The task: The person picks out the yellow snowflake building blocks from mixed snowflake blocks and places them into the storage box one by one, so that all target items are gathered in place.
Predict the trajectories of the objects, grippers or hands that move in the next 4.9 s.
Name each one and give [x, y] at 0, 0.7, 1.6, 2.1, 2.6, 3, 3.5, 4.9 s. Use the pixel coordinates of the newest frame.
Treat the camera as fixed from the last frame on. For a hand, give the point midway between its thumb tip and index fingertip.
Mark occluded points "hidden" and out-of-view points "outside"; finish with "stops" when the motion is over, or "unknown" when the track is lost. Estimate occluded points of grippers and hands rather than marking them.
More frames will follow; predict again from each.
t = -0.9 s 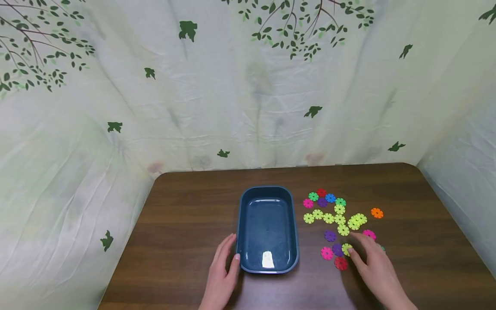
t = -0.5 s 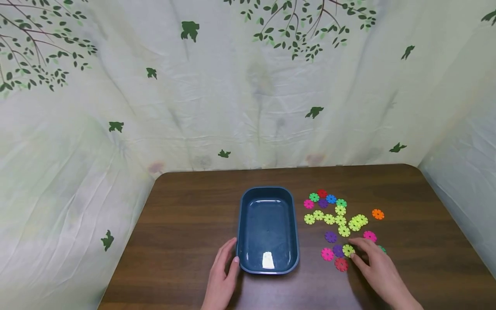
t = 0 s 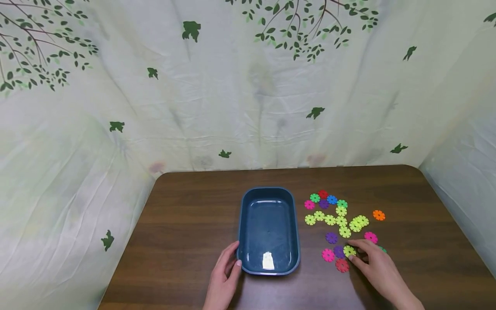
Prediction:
yellow snowflake block: [350, 251] [349, 250] [349, 249] [337, 244] [322, 236] [309, 232] [293, 233] [266, 227]
right hand: [340, 250] [340, 251] [342, 248] [330, 241] [315, 235] [301, 230] [285, 231] [257, 224]

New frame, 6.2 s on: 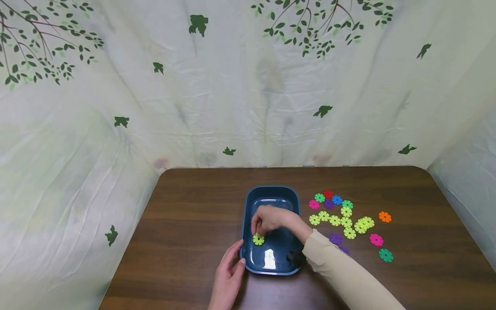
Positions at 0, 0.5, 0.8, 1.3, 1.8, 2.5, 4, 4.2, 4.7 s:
right hand: [249, 235] [248, 240] [247, 240] [248, 240] [249, 235] [250, 231] [295, 237] [303, 240] [331, 238]

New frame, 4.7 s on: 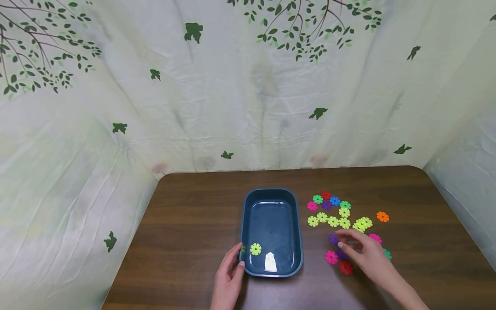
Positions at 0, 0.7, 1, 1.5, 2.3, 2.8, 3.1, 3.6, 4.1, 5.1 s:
yellow snowflake block: [367, 222] [367, 222] [367, 222] [365, 223] [368, 222] [368, 222] [367, 223] [366, 220] [355, 220] [323, 220]
right hand: [329, 239] [355, 226] [357, 221] [356, 223] [358, 225] [359, 224] [361, 223] [362, 221] [349, 220] [318, 219]

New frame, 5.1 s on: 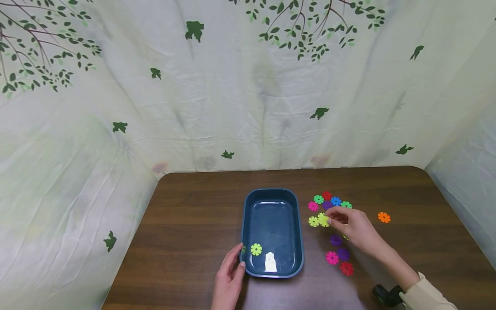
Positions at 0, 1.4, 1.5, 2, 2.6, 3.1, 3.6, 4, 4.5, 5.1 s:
yellow snowflake block: [325, 220] [290, 220] [288, 220] [279, 228] [270, 229] [262, 229] [258, 229] [256, 234] stops
right hand: [319, 220] [283, 218] [280, 218] [271, 224] [260, 225] [253, 224] [249, 225] [247, 229] stops

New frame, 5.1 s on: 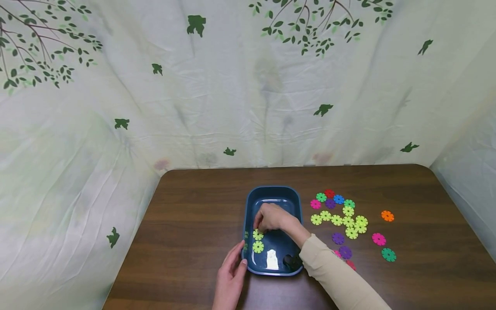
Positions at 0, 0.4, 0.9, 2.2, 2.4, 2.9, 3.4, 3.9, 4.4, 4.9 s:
right hand: [250, 230] [249, 228] [245, 225] [263, 224] [267, 225] [281, 229] [305, 231] [330, 232] [350, 231] [355, 222]

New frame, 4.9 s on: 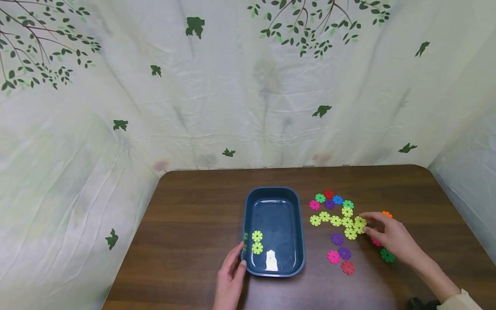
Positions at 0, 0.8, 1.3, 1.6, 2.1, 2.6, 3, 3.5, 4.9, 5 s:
yellow snowflake block: [360, 221] [359, 222] [358, 222] [358, 220] [359, 222] [360, 223] [360, 223] [353, 219] [320, 218] [319, 218]
right hand: [353, 222] [349, 223] [349, 223] [350, 221] [351, 222] [353, 222] [354, 222] [348, 217] [316, 216] [314, 215]

